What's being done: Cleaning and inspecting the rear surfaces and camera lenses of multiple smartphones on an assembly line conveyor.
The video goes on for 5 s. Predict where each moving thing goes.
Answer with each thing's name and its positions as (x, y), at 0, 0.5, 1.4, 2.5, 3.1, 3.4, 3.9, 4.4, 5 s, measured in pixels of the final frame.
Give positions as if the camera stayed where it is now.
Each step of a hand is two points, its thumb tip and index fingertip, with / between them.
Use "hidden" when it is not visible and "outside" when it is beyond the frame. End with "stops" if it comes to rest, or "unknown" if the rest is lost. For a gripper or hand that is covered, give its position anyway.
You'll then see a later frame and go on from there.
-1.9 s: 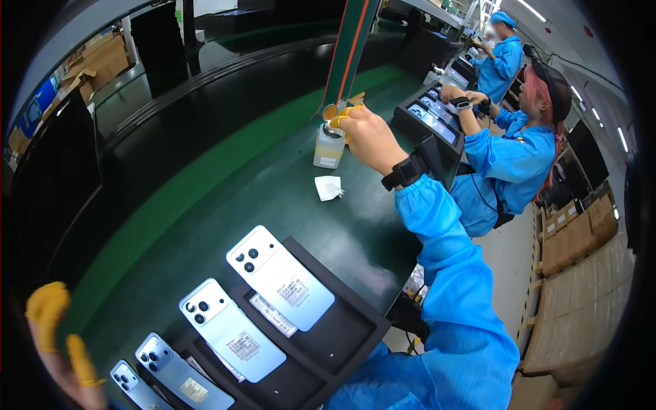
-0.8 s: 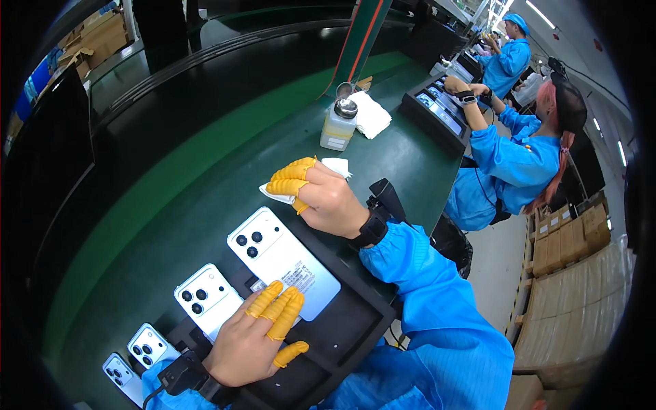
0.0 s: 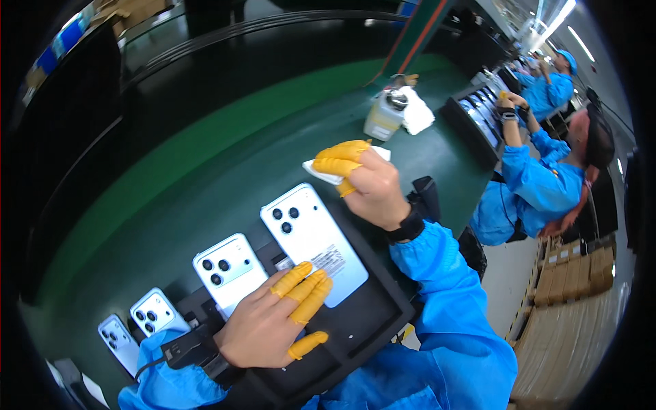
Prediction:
folded white cleaning wipe: (321, 172) (281, 216) (278, 213) (302, 245) (302, 239) (309, 222) (312, 226) (347, 204) (331, 217)
left hand: (321, 336)/(325, 285) (333, 340)/(338, 290) (308, 336)/(330, 286) (313, 337)/(336, 294) (311, 336)/(338, 289) (311, 335)/(337, 285) (313, 333)/(339, 287) (311, 332)/(338, 287) (312, 327)/(339, 285)
right hand: (338, 176)/(334, 173) (303, 231)/(286, 221) (309, 238)/(288, 221) (335, 263)/(314, 248) (334, 255)/(314, 241) (336, 234)/(314, 220) (340, 241)/(320, 226) (374, 224)/(356, 212) (359, 227)/(339, 212)

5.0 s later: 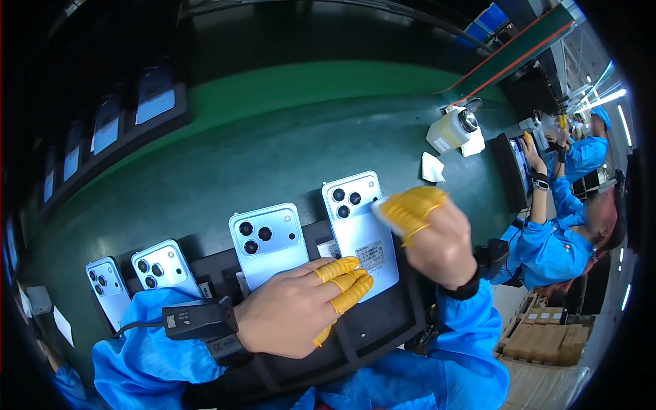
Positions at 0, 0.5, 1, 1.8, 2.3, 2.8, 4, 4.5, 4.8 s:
folded white cleaning wipe: (381, 211) (414, 190) (347, 200) (372, 199) (388, 204) (304, 229) (240, 227) (243, 225) (261, 246)
left hand: (327, 317)/(368, 281) (323, 320)/(364, 280) (325, 320)/(365, 281) (321, 321)/(361, 283) (325, 315)/(363, 282) (278, 345)/(303, 312) (250, 341)/(290, 306) (252, 344)/(287, 309) (256, 344)/(286, 309)
right hand: (404, 228)/(393, 208) (435, 212)/(431, 199) (371, 223)/(354, 203) (392, 215)/(377, 199) (406, 224)/(397, 207) (342, 249)/(318, 232) (286, 259)/(250, 243) (281, 260)/(244, 244) (298, 265)/(279, 251)

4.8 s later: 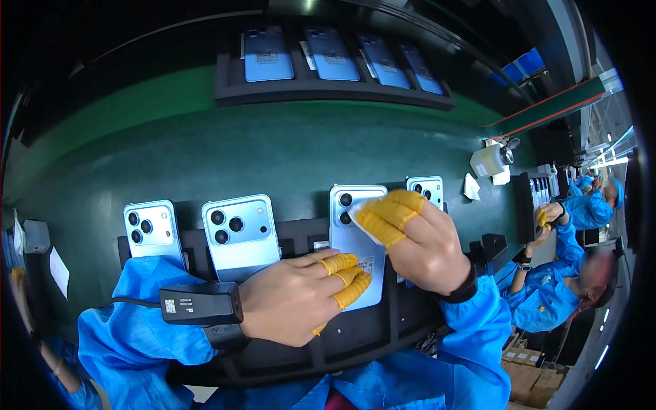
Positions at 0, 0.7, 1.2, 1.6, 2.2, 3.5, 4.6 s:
folded white cleaning wipe: (358, 215) (360, 227) (369, 232) (374, 197) (385, 226) (385, 229) (396, 248)
left hand: (316, 312)/(354, 280) (323, 310)/(349, 280) (318, 315)/(348, 282) (317, 306)/(358, 274) (322, 304)/(344, 281) (314, 300)/(327, 283) (239, 310)/(279, 286)
right hand: (384, 237)/(378, 221) (384, 264)/(368, 243) (386, 260)/(382, 250) (389, 224)/(387, 216) (406, 242)/(399, 235) (397, 253)/(388, 235) (421, 270)/(404, 253)

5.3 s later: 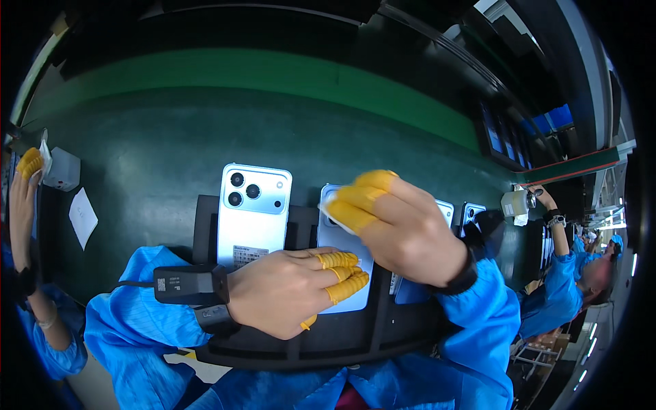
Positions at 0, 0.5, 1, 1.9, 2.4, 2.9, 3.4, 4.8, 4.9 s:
folded white cleaning wipe: (329, 206) (324, 194) (328, 217) (363, 193) (385, 223) (372, 190) (334, 190) (342, 212) (348, 219)
left hand: (307, 305)/(354, 278) (309, 303)/(357, 274) (311, 302)/(357, 276) (312, 298)/(355, 274) (313, 296)/(357, 275) (311, 293)/(359, 276) (310, 283)/(358, 271) (313, 305)/(356, 276) (314, 306)/(356, 276)
right hand: (363, 236)/(358, 224) (355, 229)/(351, 218) (366, 259)/(349, 242) (377, 228)/(376, 219) (401, 251)/(389, 236) (396, 208)/(389, 202) (361, 187)/(343, 179) (358, 229)/(350, 218) (368, 238)/(360, 226)

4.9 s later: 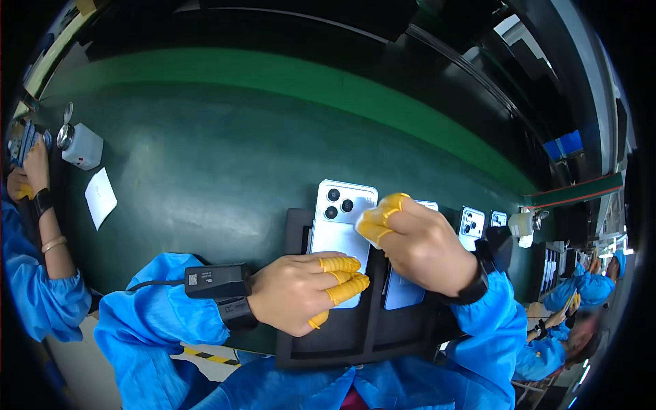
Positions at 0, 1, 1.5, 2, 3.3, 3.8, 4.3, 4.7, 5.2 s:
folded white cleaning wipe: (363, 223) (328, 185) (328, 198) (351, 222) (377, 202) (385, 233) (409, 270) (382, 285) (376, 293)
left hand: (319, 304)/(363, 280) (329, 303)/(370, 278) (332, 303)/(375, 280) (326, 305)/(368, 281) (318, 303)/(360, 286) (321, 311)/(360, 291) (319, 302)/(352, 291) (304, 299)/(338, 288) (292, 299)/(324, 289)
right hand: (379, 244)/(373, 232) (361, 216)/(344, 195) (364, 241)/(349, 223) (377, 262)/(362, 245) (390, 237)/(383, 223) (405, 273)/(388, 250) (421, 293)/(413, 277) (392, 306)/(385, 300) (380, 325)/(383, 322)

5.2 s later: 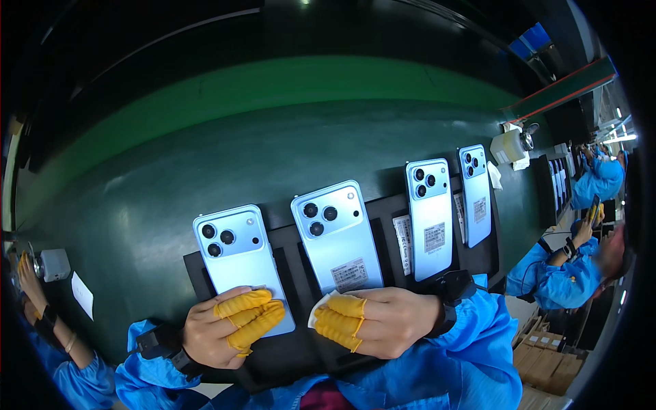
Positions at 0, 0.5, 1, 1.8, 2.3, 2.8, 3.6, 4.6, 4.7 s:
folded white cleaning wipe: (320, 310) (364, 296) (500, 222) (492, 247) (510, 198) (518, 200) (518, 200) (518, 200) hidden
light blue smartphone: (476, 196) (476, 196) (476, 196) (476, 196) (476, 196) (476, 196) (491, 275) (485, 268) (510, 244)
light blue smartphone: (243, 272) (243, 272) (243, 272) (243, 272) (243, 272) (243, 272) (211, 298) (232, 398) outside
left hand: (245, 332)/(272, 314) (237, 325)/(262, 309) (226, 322)/(248, 306) (112, 294)/(99, 266) (120, 292)/(113, 268) (161, 318)/(140, 287) (216, 220)/(158, 190) (259, 357)/(205, 346) (219, 353)/(112, 318)
right hand: (349, 333)/(348, 330) (383, 325)/(378, 320) (497, 227)/(500, 215) (493, 253)/(493, 239) (514, 213)/(512, 195) (470, 202)/(482, 171) (470, 278)/(544, 221) (456, 276)/(514, 237) (511, 250)/(546, 204)

